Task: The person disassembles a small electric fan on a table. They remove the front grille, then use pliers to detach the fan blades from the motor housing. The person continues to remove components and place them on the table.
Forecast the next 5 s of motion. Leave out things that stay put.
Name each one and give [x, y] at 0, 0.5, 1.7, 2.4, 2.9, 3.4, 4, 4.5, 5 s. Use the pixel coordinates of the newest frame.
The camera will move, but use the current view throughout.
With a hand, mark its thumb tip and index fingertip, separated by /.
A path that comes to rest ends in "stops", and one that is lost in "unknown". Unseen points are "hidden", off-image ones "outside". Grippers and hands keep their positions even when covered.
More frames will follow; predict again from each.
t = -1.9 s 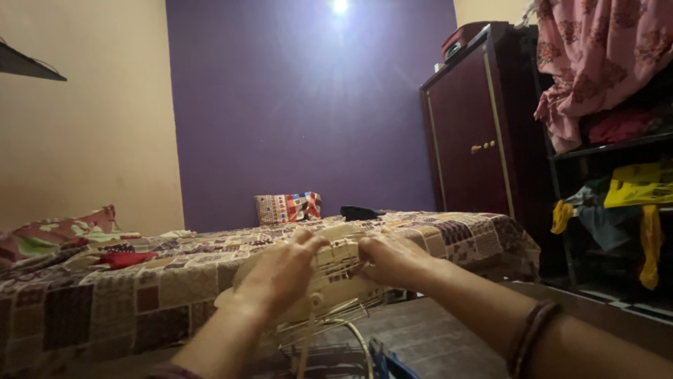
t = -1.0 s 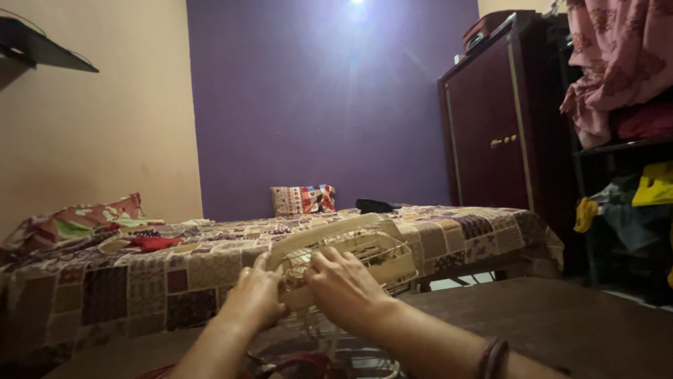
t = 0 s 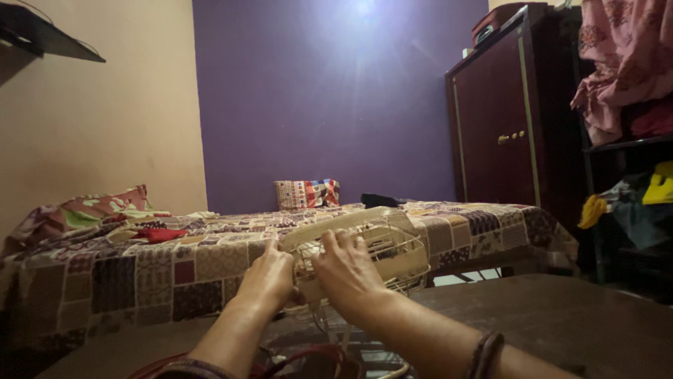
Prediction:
wire front fan grille: [345, 236] [345, 233] [349, 227] [335, 221] [324, 223] [324, 217] [361, 182] [477, 172] [526, 226]
left hand: [301, 302]/[288, 283] [301, 300]/[286, 277] [304, 299]/[288, 245] [288, 266]/[282, 260] [276, 270]/[271, 262] [272, 254]/[272, 251] [301, 229]/[295, 220] [408, 219]/[386, 209] [467, 252]/[447, 234]
right hand: [334, 277]/[322, 255] [328, 274]/[326, 263] [325, 279]/[315, 222] [333, 239]/[318, 241] [352, 267]/[341, 210] [358, 264]/[343, 215] [377, 235]/[362, 183] [480, 226]/[461, 170] [543, 276]/[517, 218]

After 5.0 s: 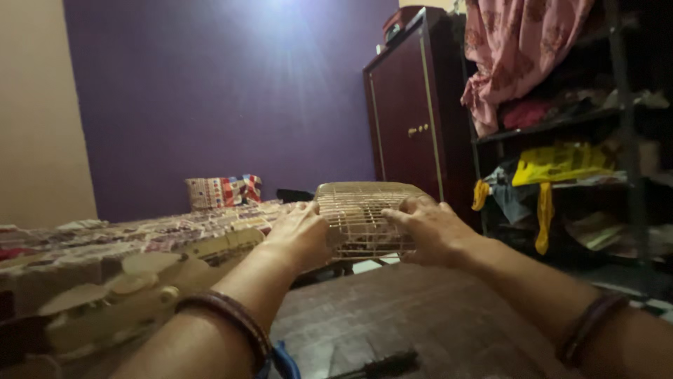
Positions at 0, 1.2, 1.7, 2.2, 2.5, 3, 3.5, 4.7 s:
wire front fan grille: [368, 219] [412, 305] [415, 307] [393, 297] stops
beige fan blade rotor: [128, 284] [128, 284] [128, 284] [128, 284] [128, 284] [128, 284] [111, 287] [149, 266]
left hand: [337, 246]/[320, 230] [358, 326]/[357, 326] [378, 337]/[371, 324] [341, 269]/[337, 258] [266, 244]/[252, 246] [175, 277]/[165, 241] [176, 293]/[163, 285] [191, 278]/[184, 275]
right hand: [403, 264]/[383, 209] [453, 328]/[419, 283] [433, 316]/[401, 286] [343, 273]/[334, 244] [286, 244]/[286, 232] [174, 273]/[201, 259] [183, 286]/[203, 280] [191, 281]/[215, 265]

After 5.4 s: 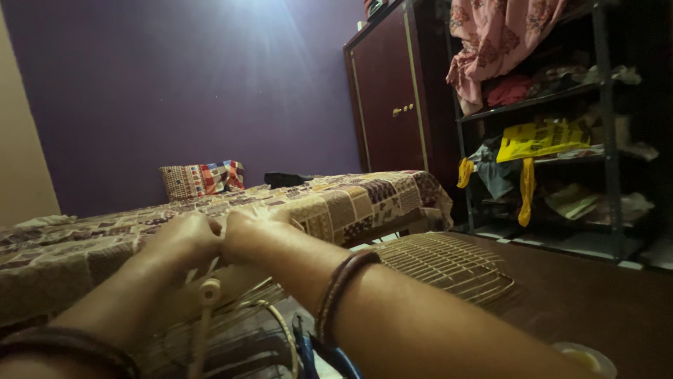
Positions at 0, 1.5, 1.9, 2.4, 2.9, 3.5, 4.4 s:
beige fan blade rotor: [213, 240] [224, 245] [226, 240] [225, 237] [231, 237] [231, 236] [234, 232]
left hand: [229, 254]/[223, 251] [234, 247]/[224, 247] [233, 250]/[227, 244] [233, 260]/[224, 236] [234, 249]/[229, 238] [231, 246]/[233, 236] [237, 248]/[233, 245]
right hand: [215, 265]/[237, 236] [241, 246]/[252, 248] [246, 253]/[251, 247] [250, 245]/[252, 223] [257, 249]/[262, 237] [248, 232]/[252, 230] [251, 233]/[258, 229]

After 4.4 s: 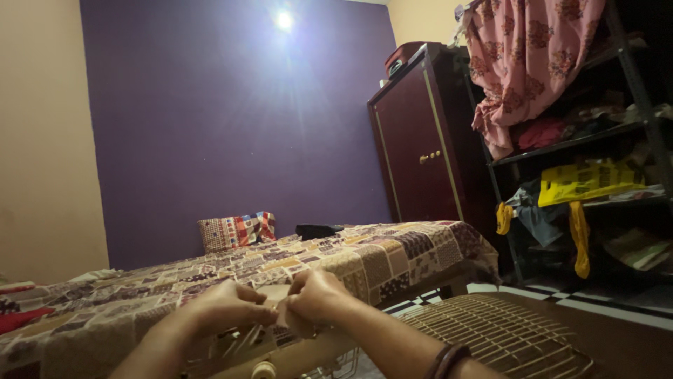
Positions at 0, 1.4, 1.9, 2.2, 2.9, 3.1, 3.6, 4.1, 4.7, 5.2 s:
beige fan blade rotor: [271, 303] [271, 304] [268, 304] [254, 293] [283, 240] [307, 226] [393, 233] [434, 272] [588, 328] outside
left hand: [272, 316]/[267, 311] [279, 329]/[266, 298] [276, 325]/[267, 298] [256, 308]/[245, 286] [292, 261]/[280, 234] [325, 250]/[301, 193] [423, 255]/[383, 203] [452, 289]/[418, 264] [611, 341]/[560, 335] outside/[641, 336]
right hand: [286, 301]/[292, 295] [304, 300]/[294, 295] [305, 295]/[292, 293] [294, 287]/[289, 277] [317, 262]/[318, 232] [347, 245]/[347, 215] [429, 237]/[423, 224] [462, 274]/[451, 261] [591, 318]/[572, 315] outside/[662, 340]

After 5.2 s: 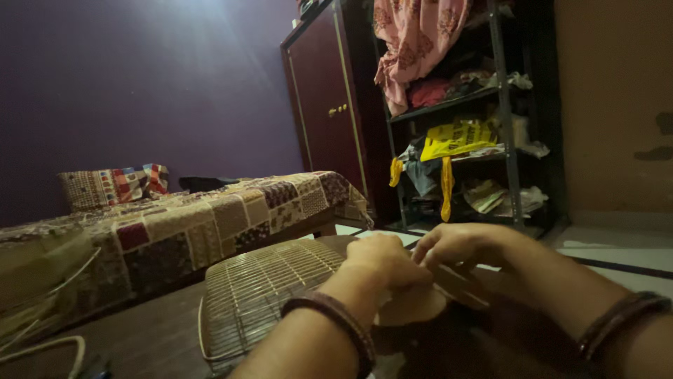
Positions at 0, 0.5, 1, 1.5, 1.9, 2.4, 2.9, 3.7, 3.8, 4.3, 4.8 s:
cream electric fan body: [37, 290] [37, 290] [37, 290] [37, 290] [37, 290] [11, 313] [34, 309] [43, 298] [42, 296] [40, 300] [8, 320]
beige fan blade rotor: [415, 292] [434, 319] [396, 304] stops
left hand: [430, 280]/[394, 264] [448, 304]/[403, 287] [389, 275]/[359, 247] [216, 243]/[196, 242] [15, 264]/outside outside outside outside outside outside outside
right hand: [431, 269]/[417, 266] [437, 288]/[424, 281] [412, 266]/[405, 259] [245, 266]/[239, 260] [83, 310]/[85, 286] [80, 255]/[123, 269] [98, 254]/[120, 269] [24, 237]/[65, 233] [13, 235]/[55, 228] outside outside

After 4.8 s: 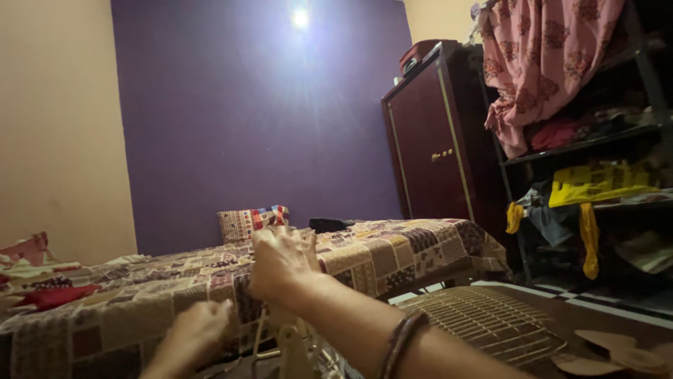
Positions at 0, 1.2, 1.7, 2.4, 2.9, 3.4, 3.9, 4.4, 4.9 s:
cream electric fan body: [291, 326] [283, 300] [274, 316] [282, 326] [287, 336] [286, 354] [277, 320] [263, 316] [257, 317]
left hand: [228, 302]/[223, 326] [266, 271]/[246, 267] [273, 279]/[238, 264] [287, 297]/[247, 250] [296, 298]/[262, 243] [299, 311]/[272, 245] [273, 295]/[213, 263] [262, 299]/[208, 272] [254, 309]/[213, 293]
right hand: [269, 273]/[263, 255] [203, 340]/[183, 314] [312, 309]/[307, 289] outside outside outside [349, 353]/[341, 354] [331, 339]/[317, 277] [325, 337]/[300, 269]

